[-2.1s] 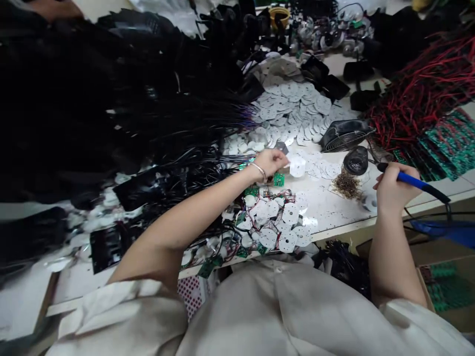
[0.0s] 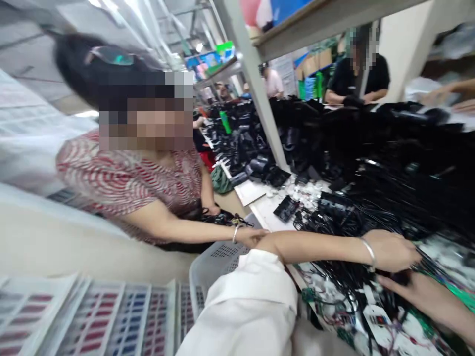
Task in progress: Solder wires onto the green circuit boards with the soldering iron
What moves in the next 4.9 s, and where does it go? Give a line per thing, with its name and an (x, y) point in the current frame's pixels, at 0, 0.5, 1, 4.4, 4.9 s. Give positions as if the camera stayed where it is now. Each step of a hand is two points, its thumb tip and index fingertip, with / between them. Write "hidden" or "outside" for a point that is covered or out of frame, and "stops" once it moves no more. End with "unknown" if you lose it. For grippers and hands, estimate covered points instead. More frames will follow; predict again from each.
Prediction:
small bunch of black cables with green boards: (423, 263) (420, 228) (418, 198) hidden hidden
large bundle of black cables with boards and white discs: (356, 282) (352, 267) (348, 252) (382, 262) (413, 278)

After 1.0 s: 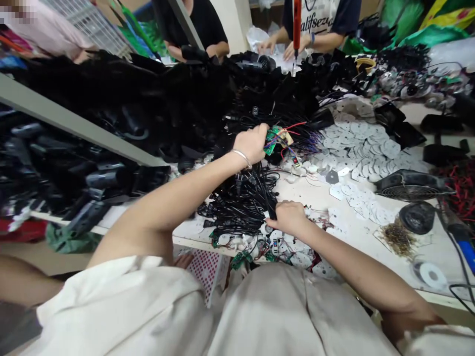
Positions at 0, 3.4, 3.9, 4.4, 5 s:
small bunch of black cables with green boards: (270, 141) hidden hidden (283, 120) (283, 120)
large bundle of black cables with boards and white discs: (249, 210) (251, 205) (269, 201) (256, 210) (246, 215)
right hand: (267, 219)/(279, 210) (312, 206)/(325, 221) (332, 205)/(332, 219) (310, 189)/(310, 201) (281, 205)/(280, 200)

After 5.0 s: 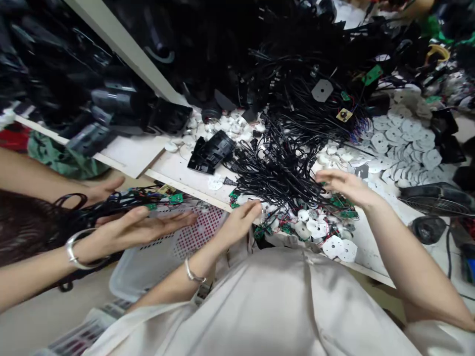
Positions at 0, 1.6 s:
large bundle of black cables with boards and white discs: (286, 183) (273, 174)
left hand: (262, 202)/(260, 203) (263, 177)/(265, 176)
right hand: (323, 182)/(312, 179) (258, 186)/(276, 168)

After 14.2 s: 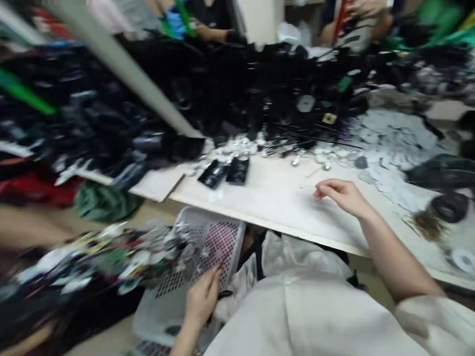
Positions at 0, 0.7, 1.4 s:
left hand: (219, 260)/(225, 257) (323, 134)/(322, 127) (293, 141)/(300, 136)
right hand: (323, 187)/(320, 190) (397, 205)/(388, 210) (381, 201)/(378, 205)

